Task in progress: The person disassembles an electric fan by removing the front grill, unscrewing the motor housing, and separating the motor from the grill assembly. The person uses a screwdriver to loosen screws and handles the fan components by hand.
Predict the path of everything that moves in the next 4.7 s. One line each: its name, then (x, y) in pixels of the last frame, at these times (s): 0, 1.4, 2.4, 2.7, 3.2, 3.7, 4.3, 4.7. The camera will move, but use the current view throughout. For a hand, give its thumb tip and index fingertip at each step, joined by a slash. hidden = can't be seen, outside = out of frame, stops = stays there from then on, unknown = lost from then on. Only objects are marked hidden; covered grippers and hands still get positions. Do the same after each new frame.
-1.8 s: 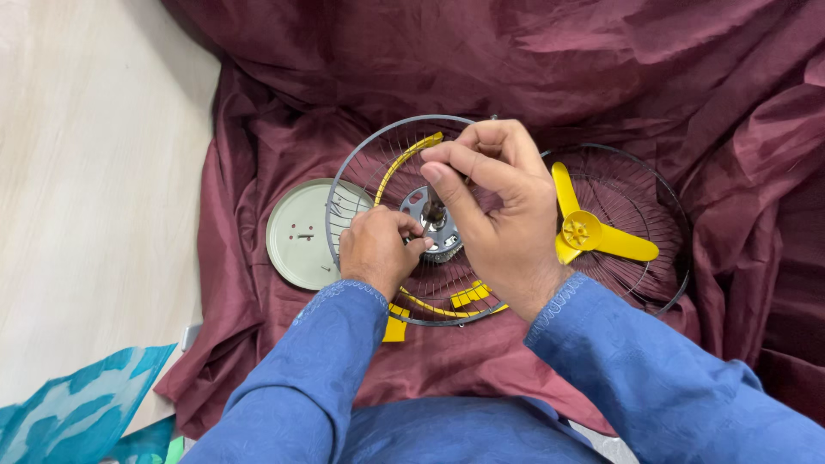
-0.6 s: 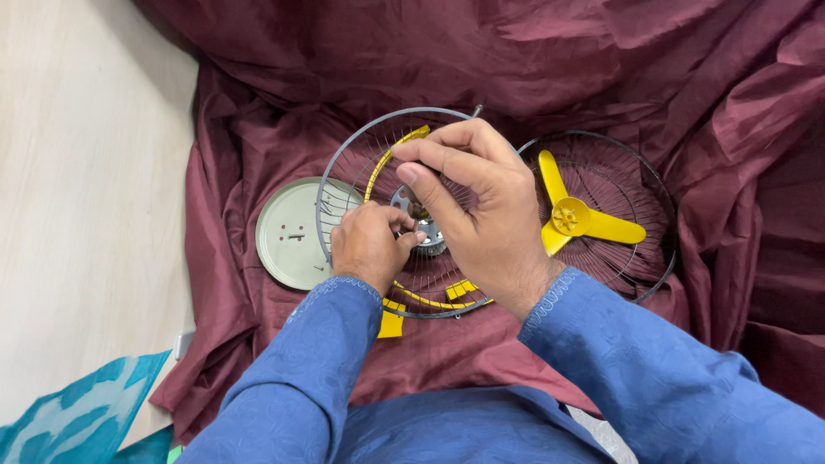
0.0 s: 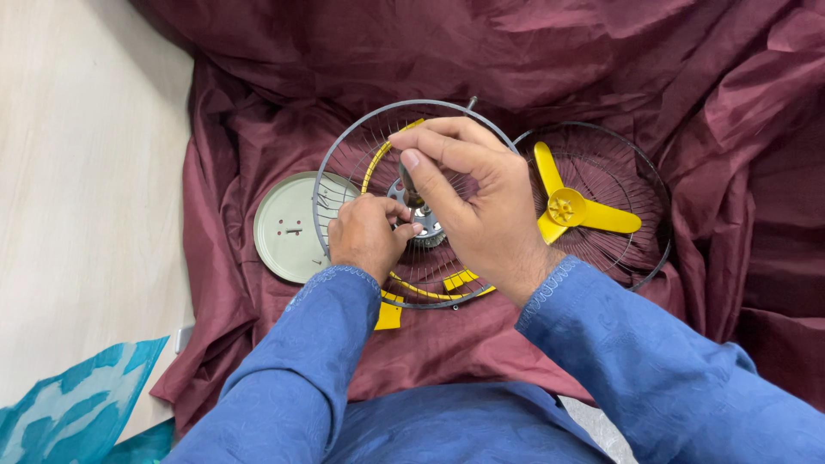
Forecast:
black-handled screwdriver: (412, 189) (410, 160) (407, 167) (415, 166) (418, 162) (421, 165) (427, 179) (435, 154)
left hand: (419, 232)/(406, 220) (421, 231)/(407, 222) (426, 222)/(411, 216) (424, 229)/(406, 218) (426, 222)/(413, 209) (420, 208)/(414, 172) (433, 215)/(416, 197) (425, 184)/(423, 147)
right hand: (413, 161)/(399, 140) (411, 147)/(405, 104) (409, 144)/(388, 116) (413, 148)/(409, 111) (424, 142)/(419, 112) (429, 137)/(407, 104) (413, 149)/(416, 126) (451, 128)/(425, 89)

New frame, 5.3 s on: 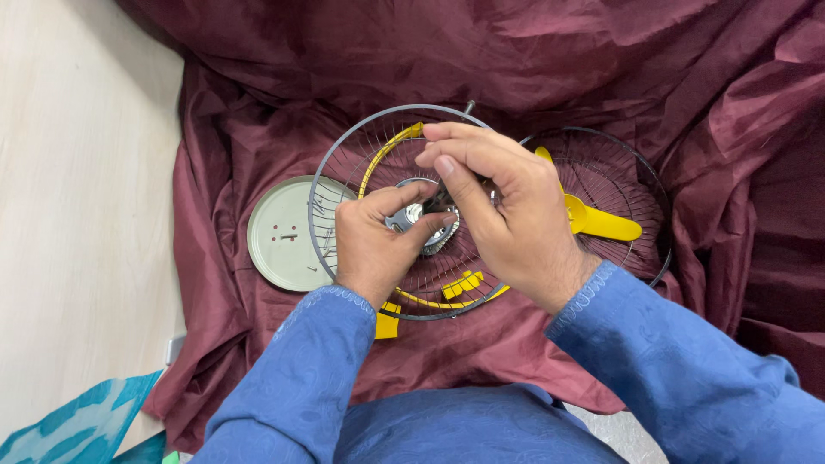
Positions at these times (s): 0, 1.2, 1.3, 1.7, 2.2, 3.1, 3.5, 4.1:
black-handled screwdriver: (440, 197) (411, 194) (413, 193) (415, 188) (417, 194) (415, 183) (413, 198) (416, 193)
left hand: (449, 218)/(434, 187) (430, 223)/(424, 186) (433, 224)/(430, 194) (435, 222)/(434, 190) (437, 224)/(399, 226) (431, 221)/(429, 182) (432, 227)/(413, 223) (440, 218)/(435, 194)
right hand: (444, 163)/(428, 155) (427, 182)/(406, 145) (423, 180)/(398, 146) (410, 171)/(416, 130) (408, 177)/(406, 149) (422, 172)/(419, 136) (406, 195)/(401, 165) (417, 170)/(408, 138)

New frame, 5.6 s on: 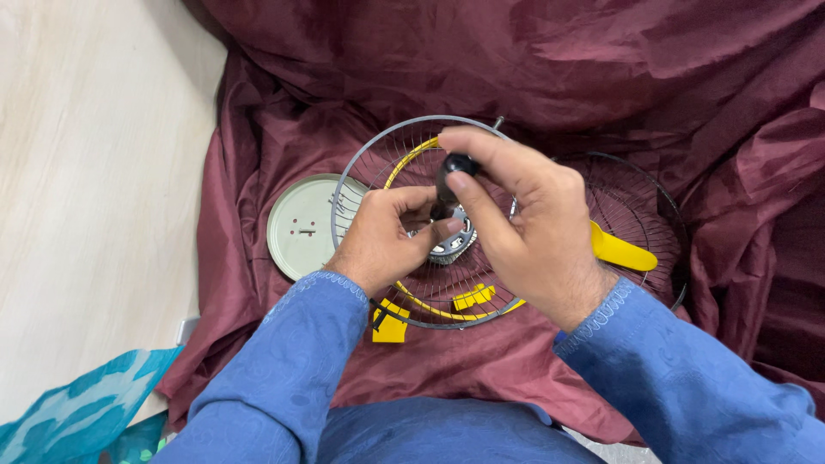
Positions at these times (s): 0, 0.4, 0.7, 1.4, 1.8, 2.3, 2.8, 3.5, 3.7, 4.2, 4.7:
black-handled screwdriver: (449, 192) (451, 196) (451, 199) (445, 202) (455, 214) (448, 213) (439, 213) (448, 204) (451, 199) (438, 209) (445, 197)
left hand: (464, 224)/(460, 203) (465, 228)/(449, 194) (460, 225)/(462, 199) (459, 221)/(456, 189) (456, 226)/(446, 201) (447, 227)/(450, 179) (450, 234)/(444, 207) (427, 251)/(422, 236) (433, 245)/(425, 238) stops
right hand: (461, 182)/(453, 143) (460, 180)/(452, 143) (470, 189)/(448, 146) (459, 199)/(454, 151) (470, 204)/(450, 167) (465, 205)/(450, 161) (451, 204)/(427, 168) (449, 218)/(443, 157) (437, 205)/(442, 153) (435, 212)/(427, 176) (467, 187)/(443, 148)

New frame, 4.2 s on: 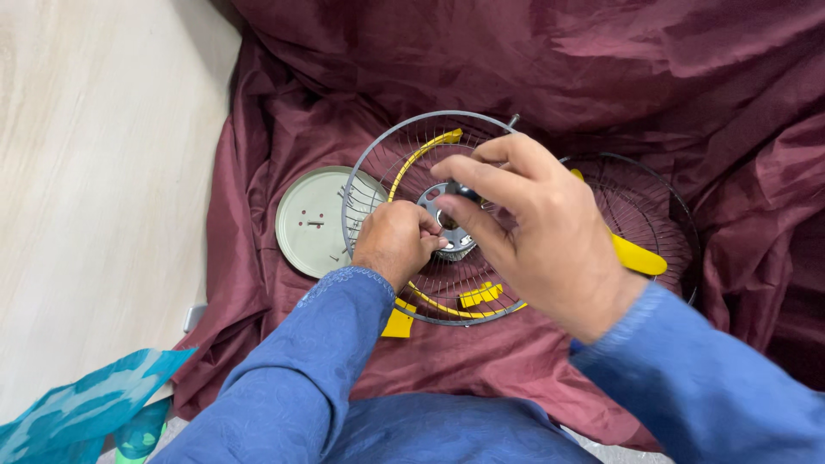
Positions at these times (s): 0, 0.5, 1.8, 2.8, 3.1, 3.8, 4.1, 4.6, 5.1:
black-handled screwdriver: (456, 204) (464, 192) (456, 200) (469, 208) (496, 193) (476, 233) (478, 240) (589, 177) (620, 189)
fan motor with attached wire grill: (449, 220) (451, 220) (452, 222) (452, 223) (448, 220) (438, 215) (439, 224) (457, 205) (458, 187)
left hand: (445, 244)/(437, 234) (445, 244)/(437, 234) (447, 245)/(438, 233) (442, 248)/(435, 226) (389, 225)/(334, 166) (386, 178)/(392, 200) (406, 151)/(404, 200) (430, 202)/(412, 176) (449, 231)/(402, 156)
right hand: (452, 207)/(446, 170) (486, 183)/(464, 142) (437, 189)/(430, 149) (434, 225)/(439, 207) (474, 196)/(477, 199) (441, 248)/(447, 255) (442, 307)/(448, 268) (513, 216)/(572, 205) (561, 194)/(606, 208)

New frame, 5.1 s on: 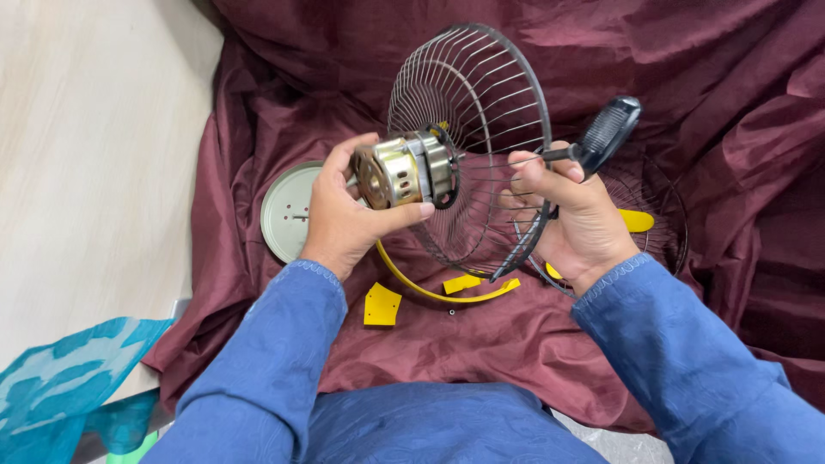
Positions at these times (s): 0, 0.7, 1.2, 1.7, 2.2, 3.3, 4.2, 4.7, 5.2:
black-handled screwdriver: (583, 161) (549, 203) (607, 147) (503, 226) hidden (496, 184) stops
fan motor with attached wire grill: (432, 169) (437, 176) (432, 187) (418, 217) (412, 213) (413, 211) (414, 216) (417, 218) (426, 188)
left hand: (425, 211)/(378, 141) (437, 208)/(408, 126) (427, 219)/(432, 130) (402, 242)/(439, 172) (434, 244)/(428, 167) (424, 240)/(433, 162) (426, 239)/(447, 165) (427, 250)/(435, 189) (432, 203)/(414, 138)
right hand: (530, 171)/(572, 182) (614, 167)/(544, 186) (541, 155)/(557, 148) (480, 231)/(493, 210) (463, 225)/(479, 181) (448, 218)/(449, 209) (451, 234)/(441, 207) (448, 231)/(444, 218) (505, 167)/(558, 112)

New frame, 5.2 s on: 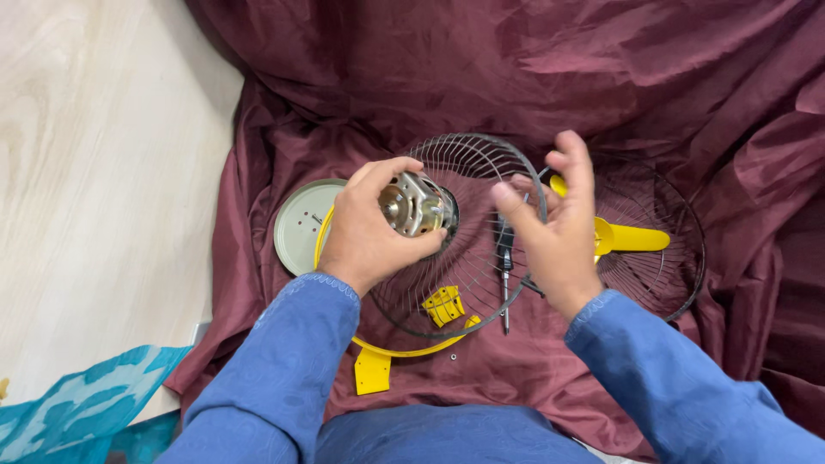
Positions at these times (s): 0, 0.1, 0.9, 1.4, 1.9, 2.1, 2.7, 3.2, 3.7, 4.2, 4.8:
fan motor with attached wire grill: (428, 217) (426, 209) (389, 225) (405, 231) (417, 235) (420, 250) (408, 246) (415, 216) (426, 221) (424, 222) (416, 252)
left hand: (435, 231)/(416, 170) (432, 222)/(406, 163) (338, 210)/(373, 196) (367, 218)/(387, 207) (396, 231)/(387, 202) (394, 231)/(392, 214) (382, 244)/(388, 234) (381, 205)/(382, 190) (385, 211)/(384, 201) (386, 214)/(383, 211) (379, 231)/(383, 237)
right hand: (505, 195)/(557, 141) (536, 165)/(547, 134) (448, 232)/(436, 208) (445, 236)/(440, 208) (446, 231)/(433, 218) (446, 223)/(426, 226) (402, 272)/(405, 257) (477, 231)/(453, 229) (496, 236)/(475, 233) (490, 239)/(473, 237) (467, 260)/(450, 260)

